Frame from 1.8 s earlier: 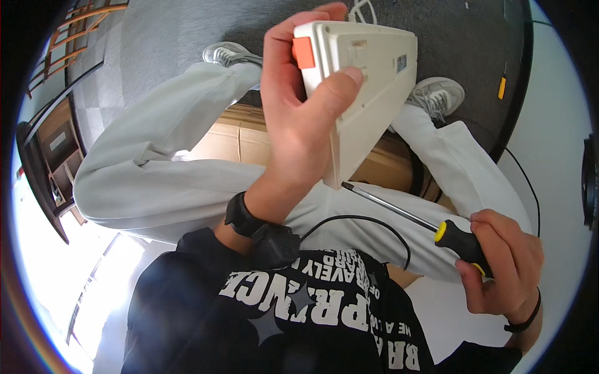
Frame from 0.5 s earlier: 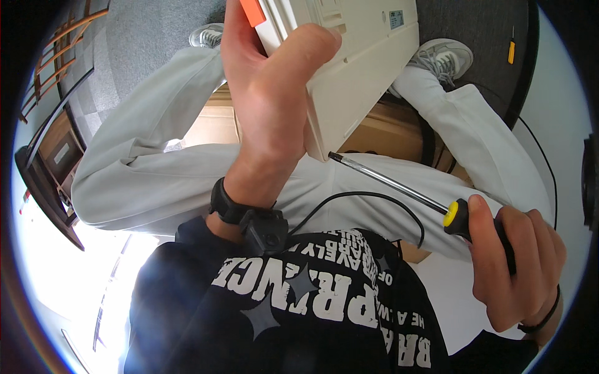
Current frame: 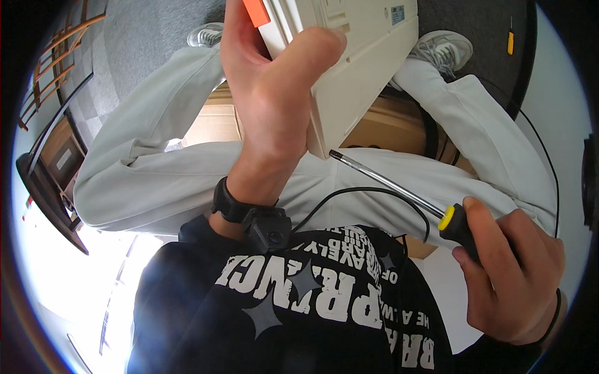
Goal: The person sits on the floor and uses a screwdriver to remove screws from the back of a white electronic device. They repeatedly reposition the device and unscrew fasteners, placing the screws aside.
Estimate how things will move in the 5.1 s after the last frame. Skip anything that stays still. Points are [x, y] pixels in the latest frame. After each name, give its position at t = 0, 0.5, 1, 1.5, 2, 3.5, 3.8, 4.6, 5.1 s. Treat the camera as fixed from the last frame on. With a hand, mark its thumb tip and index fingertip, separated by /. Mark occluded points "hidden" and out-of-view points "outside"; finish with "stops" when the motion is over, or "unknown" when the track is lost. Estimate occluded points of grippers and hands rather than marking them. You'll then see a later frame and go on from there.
white keyboard: [346, 54] [348, 50] [363, 49] [312, 21] [323, 3] outside stops
large black and yellow screwdriver: [447, 218] [439, 209] [435, 203] [482, 164] hidden outside outside stops
left hand: [325, 35]/outside [331, 41]/outside [336, 45]/outside [253, 30]/[202, 6] [240, 12]/outside [288, 10]/outside [294, 9]/outside [295, 4]/outside [303, 6]/outside
right hand: [467, 256]/[472, 206] [459, 250]/[463, 204] [453, 248]/[454, 204] [504, 212]/[506, 157] unknown

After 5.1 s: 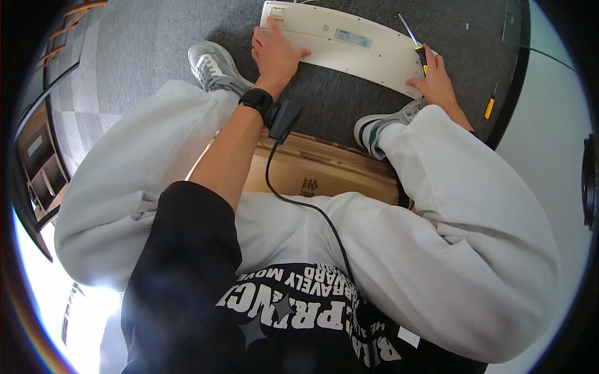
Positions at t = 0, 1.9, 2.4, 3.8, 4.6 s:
large black and yellow screwdriver: [418, 48] [422, 49] [442, 47] [453, 42] [428, 57]
left hand: [305, 51]/[269, 19] [335, 64]/[332, 73] [379, 15]/[368, 11] [239, 37]/[240, 40] [366, 10]/[369, 11]
right hand: [408, 81]/[424, 45] [424, 70]/[429, 50] [439, 62]/[445, 51] [446, 57]/[452, 47] [440, 76]/[433, 51]

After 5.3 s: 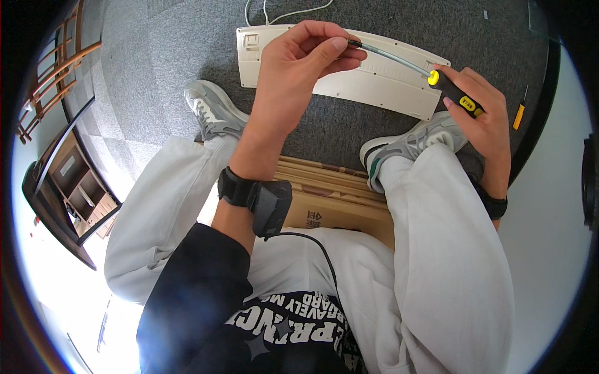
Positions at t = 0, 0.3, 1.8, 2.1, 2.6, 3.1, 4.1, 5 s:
white keyboard: [343, 73] [343, 73] [343, 73] [343, 73] [337, 57] [338, 55] [290, 118] [281, 126]
large black and yellow screwdriver: [434, 78] [437, 79] hidden hidden hidden [352, 255] [376, 214] [361, 197]
small screw: [348, 42] [349, 43] [503, 19] [549, 65] [332, 164] [275, 171] [303, 185] [288, 168]
left hand: [338, 38]/[347, 35] [338, 41]/[347, 38] [326, 90]/[327, 90] [329, 74]/[334, 73] [333, 62]/[340, 66] [334, 61]/[336, 61] [264, 93]/[275, 96] [273, 100]/[266, 85]

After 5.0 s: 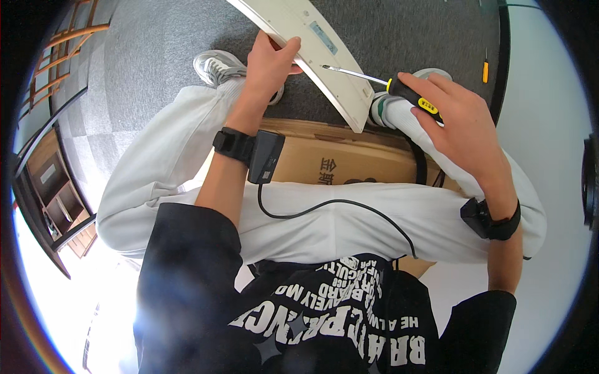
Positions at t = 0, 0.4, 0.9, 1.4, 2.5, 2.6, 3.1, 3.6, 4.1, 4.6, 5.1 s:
white keyboard: [312, 45] [320, 44] [327, 44] [329, 44] [332, 44] [332, 44] [337, 44] [329, 43] [321, 44] stops
large black and yellow screwdriver: [390, 85] [392, 86] [392, 87] [393, 86] [393, 88] [391, 91] [395, 99] [387, 78] [379, 81] stops
small screw: [324, 66] [330, 68] [329, 69] [330, 69] [334, 72] [334, 73] [342, 75] [333, 76] [326, 74] stops
left hand: [298, 39]/[287, 36] [309, 40]/[296, 38] [315, 41]/[303, 39] [317, 41]/[304, 39] [318, 43]/[304, 41] [318, 44]/[304, 42] [323, 46]/[308, 43] [312, 46]/[299, 43] [306, 46]/[292, 44] stops
right hand: [421, 111]/[406, 78] [422, 111]/[408, 81] [422, 111]/[407, 79] [425, 110]/[408, 79] [423, 105]/[408, 82] [420, 108]/[409, 87] [423, 121]/[432, 101] [428, 91]/[435, 66] [419, 90]/[427, 85] [425, 94]/[431, 85] [428, 91]/[435, 78]

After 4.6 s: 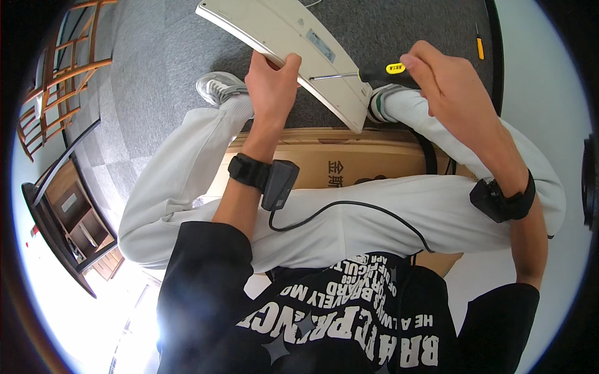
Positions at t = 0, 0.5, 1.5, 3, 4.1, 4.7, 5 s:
right hand: [410, 79]/[416, 68] [414, 75]/[418, 61] [410, 65]/[415, 56] [414, 76]/[419, 56] [400, 84]/[402, 60] [408, 93]/[399, 65] [408, 87]/[390, 60]

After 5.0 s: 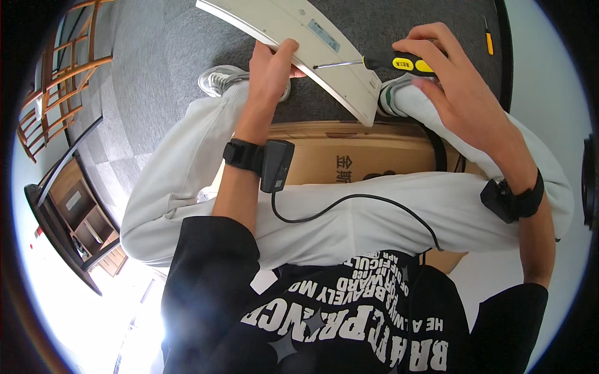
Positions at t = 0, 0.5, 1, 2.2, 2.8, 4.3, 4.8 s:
large black and yellow screwdriver: [367, 62] [364, 74] [358, 88] [369, 91] [368, 77] [362, 82] [354, 96]
small screw: [314, 67] [310, 70] [308, 74] [317, 78] [315, 73] [308, 79] [304, 82]
left hand: [296, 39]/[290, 37] [307, 41]/[298, 27] [302, 41]/[289, 28] [302, 42]/[290, 33] [303, 37]/[296, 30] [304, 45]/[299, 39] [297, 49]/[287, 43]
right hand: [421, 79]/[403, 50] [413, 96]/[396, 75] [389, 118]/[391, 94] [393, 107]/[398, 101] [413, 85]/[393, 65] [403, 92]/[374, 72] [375, 118]/[371, 91]

